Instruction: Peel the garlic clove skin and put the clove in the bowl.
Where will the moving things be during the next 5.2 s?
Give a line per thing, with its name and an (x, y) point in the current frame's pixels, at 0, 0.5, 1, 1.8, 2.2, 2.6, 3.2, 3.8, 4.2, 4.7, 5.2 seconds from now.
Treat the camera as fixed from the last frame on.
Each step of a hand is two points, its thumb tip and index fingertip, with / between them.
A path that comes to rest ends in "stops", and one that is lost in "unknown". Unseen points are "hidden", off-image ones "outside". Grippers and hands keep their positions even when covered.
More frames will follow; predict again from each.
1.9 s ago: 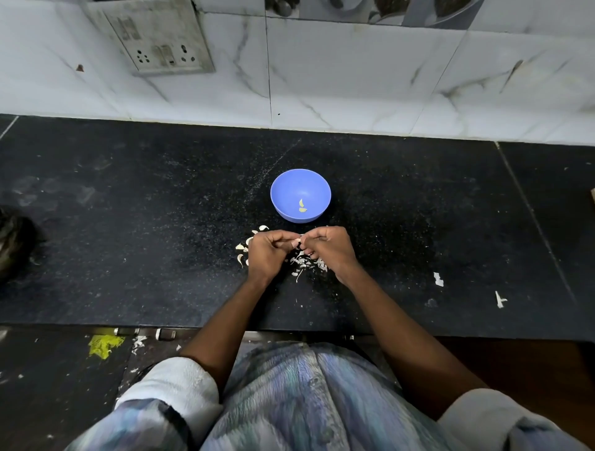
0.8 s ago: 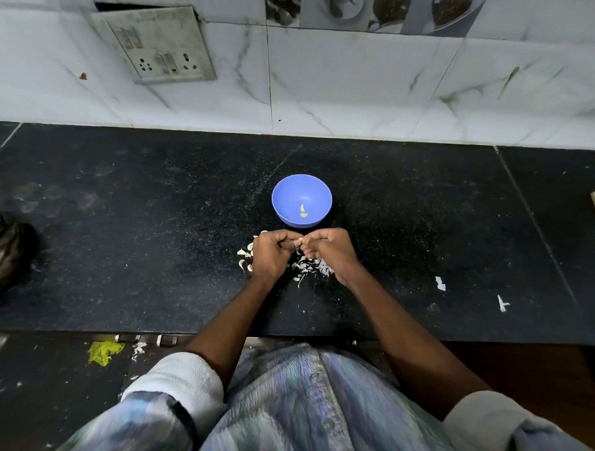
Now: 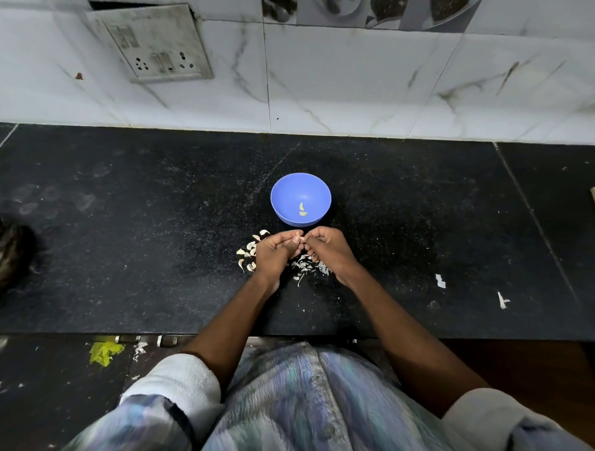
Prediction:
right hand: (309, 241)/(304, 245) (305, 251)/(311, 247) (310, 239)/(308, 240) (312, 245)/(308, 249) (307, 244)/(304, 246) (307, 248)/(306, 247) (311, 244)/(307, 246) (315, 244)/(310, 245) (321, 236)/(315, 238) (309, 242)/(308, 241) (314, 242)/(309, 242)

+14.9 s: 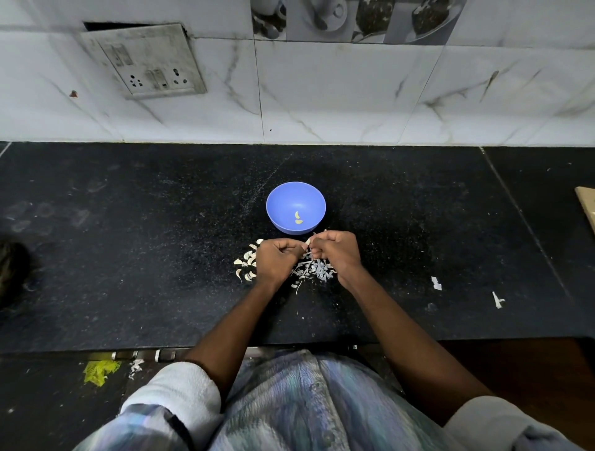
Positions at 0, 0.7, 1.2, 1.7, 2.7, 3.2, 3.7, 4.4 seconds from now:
garlic clove: (308, 242) (305, 239) (305, 243) (306, 243) (304, 244) (306, 216) (299, 215) (299, 215)
left hand: (306, 246)/(305, 247) (300, 245)/(304, 248) (302, 248)/(303, 250) (301, 243)/(301, 257) (299, 249)/(303, 244) (291, 241)/(296, 241) (230, 270)/(241, 249) (247, 262)/(250, 251)
right hand: (314, 245)/(310, 246) (315, 242)/(311, 245) (311, 249)/(309, 242) (312, 237)/(312, 254) (305, 244)/(303, 250) (306, 217)/(305, 213) (277, 261)/(265, 258) (258, 257)/(254, 256)

